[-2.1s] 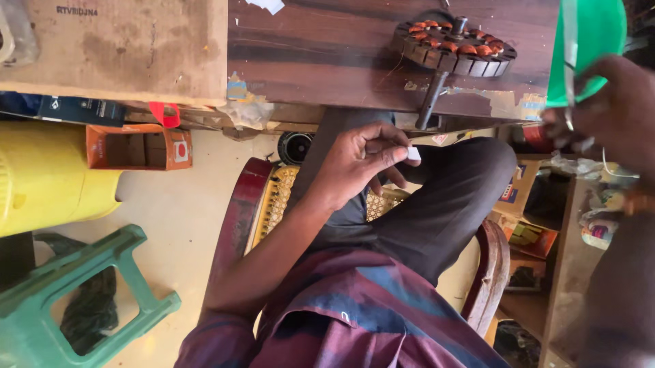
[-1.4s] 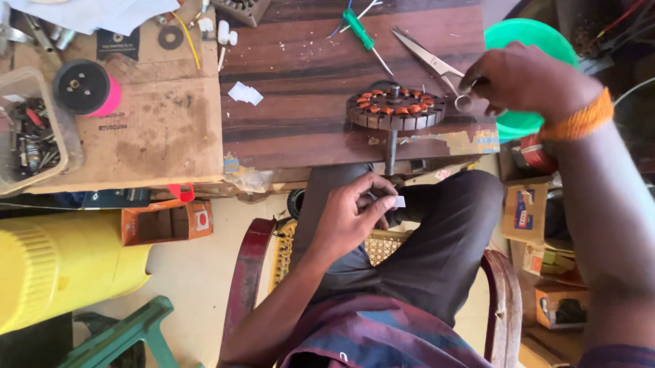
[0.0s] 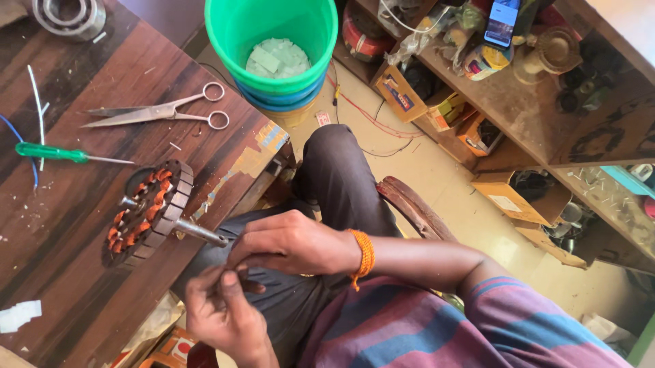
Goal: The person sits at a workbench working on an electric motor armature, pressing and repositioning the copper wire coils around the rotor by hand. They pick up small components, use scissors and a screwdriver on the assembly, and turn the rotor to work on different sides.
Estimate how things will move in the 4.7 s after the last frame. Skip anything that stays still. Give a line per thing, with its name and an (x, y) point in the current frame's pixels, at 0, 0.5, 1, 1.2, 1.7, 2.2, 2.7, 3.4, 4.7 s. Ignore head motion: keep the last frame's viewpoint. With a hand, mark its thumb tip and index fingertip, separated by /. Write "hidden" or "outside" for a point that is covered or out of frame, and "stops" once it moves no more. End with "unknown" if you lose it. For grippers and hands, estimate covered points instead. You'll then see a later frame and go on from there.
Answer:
motor armature with copper coils: (152, 213) (152, 213) (152, 213) (152, 213) (152, 213) (152, 213) (152, 213) (152, 213) (123, 201)
small white insulation paper piece: hidden (217, 265) hidden hidden hidden hidden hidden (269, 288) (195, 150)
left hand: (228, 272)/(223, 269) (219, 266)/(211, 267) (236, 253)/(225, 247) (223, 250)/(228, 244) (231, 256)/(234, 252) (229, 251)/(231, 245) (243, 308)/(237, 304) (267, 302)/(255, 296) (172, 179)/(56, 146)
right hand: (245, 274)/(235, 263) (222, 267)/(221, 255) (241, 258)/(226, 251) (243, 264)/(227, 263) (256, 296)/(240, 282) (249, 295)/(232, 283) (264, 299)/(254, 296) (276, 277)/(284, 269) (202, 148)/(200, 139)

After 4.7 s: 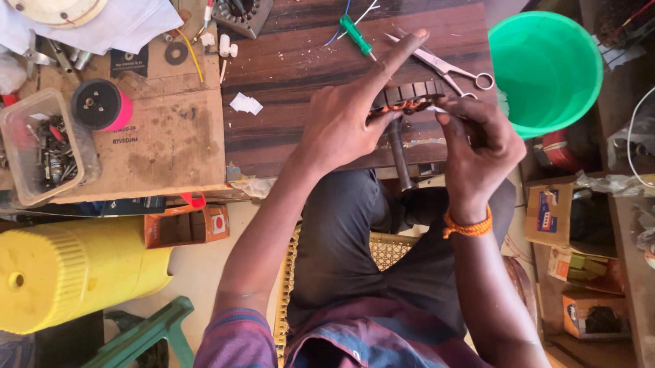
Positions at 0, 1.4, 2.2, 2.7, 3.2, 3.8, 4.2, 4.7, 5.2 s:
motor armature with copper coils: (397, 99) (392, 94) (401, 99) (395, 98) (398, 118) (366, 116) (373, 125) (372, 131) (375, 132)
small white insulation paper piece: (437, 109) (413, 100) (410, 107) (403, 107) (397, 114) (388, 122) (395, 134) hidden hidden
left hand: (401, 114)/(411, 33) (409, 106)/(421, 51) (400, 120)/(398, 98) (398, 119)/(400, 94) (378, 135)/(398, 94) (328, 141)/(351, 101) (346, 148)/(365, 103) (336, 152)/(368, 104) (361, 156)/(352, 125)
right hand: (441, 113)/(453, 106) (422, 104)/(428, 97) (426, 110)/(422, 105) (420, 115)/(408, 108) (408, 156)/(407, 125) (384, 148)/(389, 131) (400, 148)/(422, 117) (381, 148)/(399, 110) (381, 158)/(394, 120)

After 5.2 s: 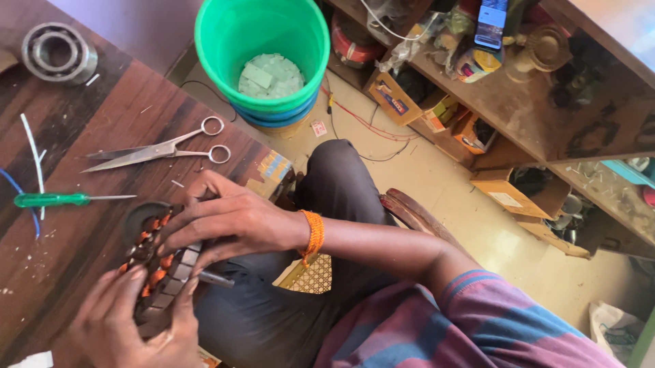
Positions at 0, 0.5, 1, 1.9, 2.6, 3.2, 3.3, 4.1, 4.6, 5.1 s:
motor armature with copper coils: (166, 266) (188, 228) (185, 227) (189, 220) (183, 223) (174, 226) (173, 226) (173, 218) (179, 207) (165, 216)
left hand: (192, 274)/(144, 274) (223, 239)/(167, 235) (212, 243)/(165, 238) (215, 236)/(174, 234) (212, 240)/(180, 233) (206, 242)/(170, 228) (208, 241)/(173, 228) (202, 233)/(161, 218) (201, 216)/(167, 213) (169, 234)/(134, 226)
right hand: (198, 277)/(163, 247) (213, 238)/(199, 195) (213, 236)/(205, 191) (226, 209)/(200, 187) (217, 217)/(205, 200) (202, 221)/(193, 197) (208, 219)/(194, 199) (196, 208)/(180, 183) (205, 197)/(187, 174) (190, 136)/(168, 136)

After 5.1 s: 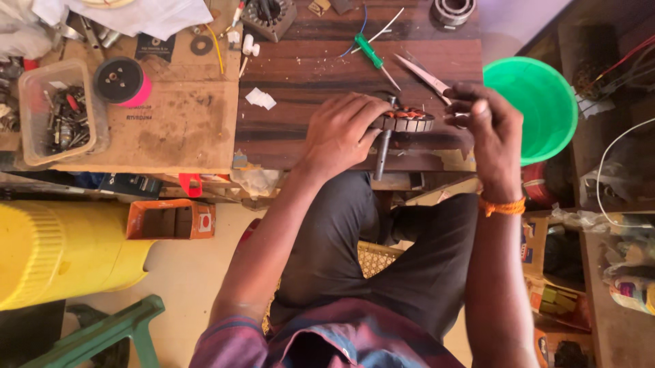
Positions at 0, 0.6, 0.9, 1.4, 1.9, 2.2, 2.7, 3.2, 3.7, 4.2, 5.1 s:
motor armature with copper coils: (397, 119) (388, 101) (404, 102) (400, 105) (393, 103) (388, 98) (386, 98) (386, 98) (386, 98) (386, 98) (407, 105)
green-handled screwdriver: (377, 62) (390, 40) (515, 66) (472, 125) (446, 122) (438, 128) (440, 128) (443, 130) (441, 128) (438, 129) (441, 134)
left hand: (377, 130)/(387, 104) (373, 117)/(376, 89) (387, 114)/(394, 89) (396, 128)/(408, 89) (392, 130)/(401, 85) (368, 132)/(358, 79) (343, 35)/(350, 25) (354, 147)/(345, 99) (355, 36)/(369, 31) (320, 46)/outside (397, 128)/(404, 66)
right hand: (470, 99)/(454, 88) (380, 47)/(384, 16) (513, 60)/(525, 39) (465, 125)/(502, 111) (428, 119)/(470, 117) (417, 120)/(453, 115) (413, 121)/(431, 121) (418, 122)/(430, 122) (417, 122)/(429, 116) (418, 128)/(427, 119) (423, 132)/(430, 122)

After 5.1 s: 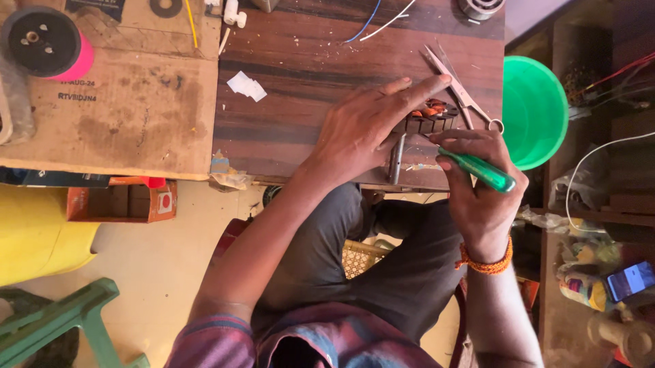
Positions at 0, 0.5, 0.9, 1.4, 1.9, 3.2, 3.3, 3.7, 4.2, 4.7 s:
motor armature with copper coils: (422, 117) (424, 117) (416, 119) (420, 119) (414, 119) (409, 123) (410, 122) (410, 123) (411, 121) (399, 124)
green-handled screwdriver: (461, 160) (504, 170) (504, 158) (475, 178) (445, 189) (409, 66) stops
left hand: (404, 137)/(434, 79) (416, 147)/(442, 100) (401, 144)/(427, 104) (395, 134)/(435, 106) (391, 132)/(426, 108) (389, 140)/(408, 103) (387, 142)/(403, 108) (389, 144)/(402, 111) (393, 139)/(404, 101) (249, 98)/(233, 75)
right hand: (439, 153)/(450, 145) (491, 170)/(502, 160) (490, 155)/(504, 143) (455, 168)/(467, 161) (436, 176)/(450, 173) (411, 140)/(411, 88) (411, 141)/(409, 90) (406, 145)/(412, 98) (404, 137)/(421, 94) (463, 146)/(476, 130)

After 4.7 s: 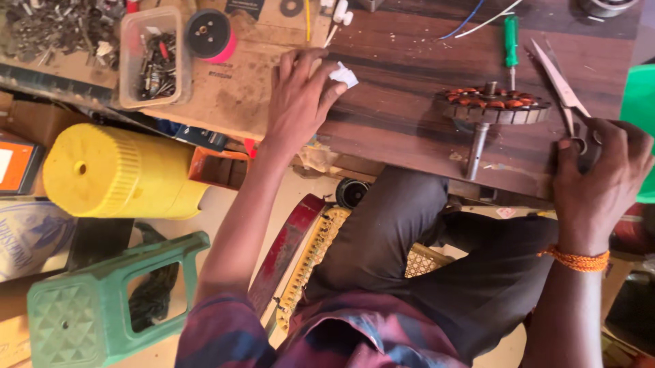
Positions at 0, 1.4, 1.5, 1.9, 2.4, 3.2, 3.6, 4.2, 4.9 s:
metal scissors: (568, 100) hidden hidden (413, 254) (441, 260) (516, 306) (505, 285) (486, 277) (519, 270)
small white insulation paper piece: (338, 72) hidden hidden hidden hidden (499, 225) (527, 239) (512, 236) (515, 224)
left hand: (344, 87)/(334, 67) (410, 235)/(419, 235) (420, 242)/(427, 247) (438, 225)/(454, 228) (447, 206)/(451, 212) (488, 219)/(498, 215) (528, 231)/(533, 228) (513, 228)/(514, 226) (501, 228)/(514, 216)
right hand: (568, 160)/(588, 142) (587, 226)/(601, 202) (584, 252)/(590, 233) (484, 323)/(472, 297) (449, 288)/(446, 262) (478, 321)/(492, 282) (461, 338)/(458, 282) (447, 325)/(449, 292) (458, 303)/(464, 277)

